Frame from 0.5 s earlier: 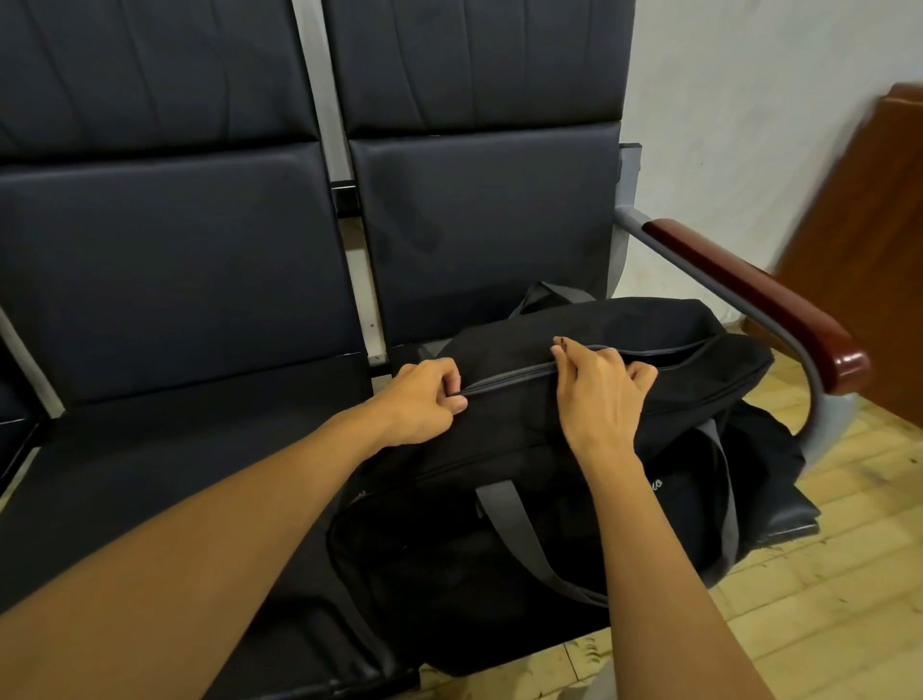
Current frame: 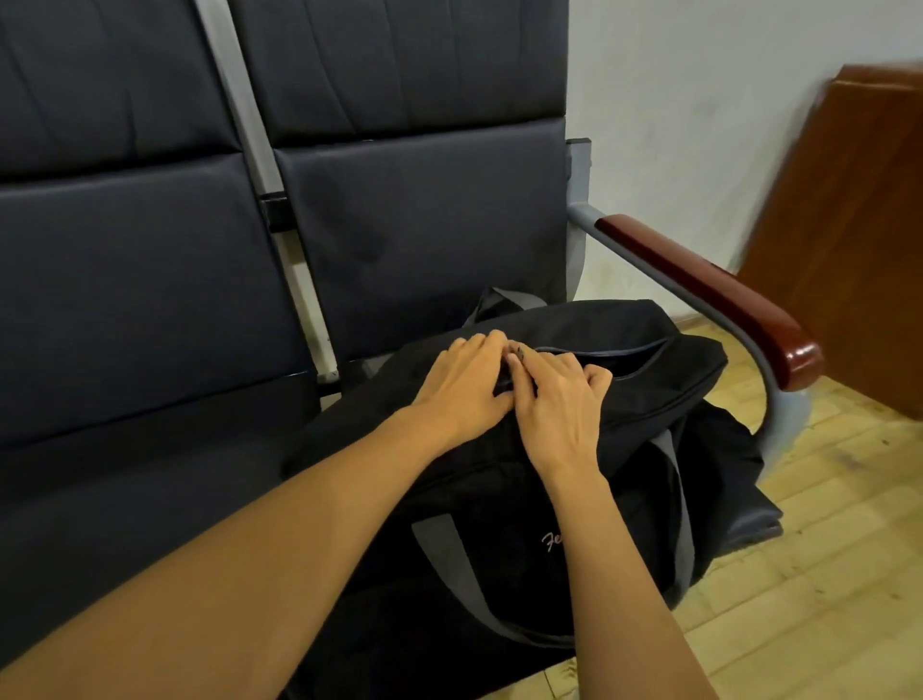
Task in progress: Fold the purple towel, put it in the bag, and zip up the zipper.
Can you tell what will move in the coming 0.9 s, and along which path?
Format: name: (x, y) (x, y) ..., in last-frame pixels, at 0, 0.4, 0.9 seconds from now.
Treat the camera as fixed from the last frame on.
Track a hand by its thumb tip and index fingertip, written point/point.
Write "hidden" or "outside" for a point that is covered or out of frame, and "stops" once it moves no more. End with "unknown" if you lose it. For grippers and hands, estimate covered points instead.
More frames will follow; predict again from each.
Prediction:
left hand: (520, 387)/(509, 358) (520, 386)/(506, 382) (516, 383)/(499, 383)
right hand: (520, 357)/(512, 346) (599, 335)/(589, 332) (678, 311)/(669, 330)

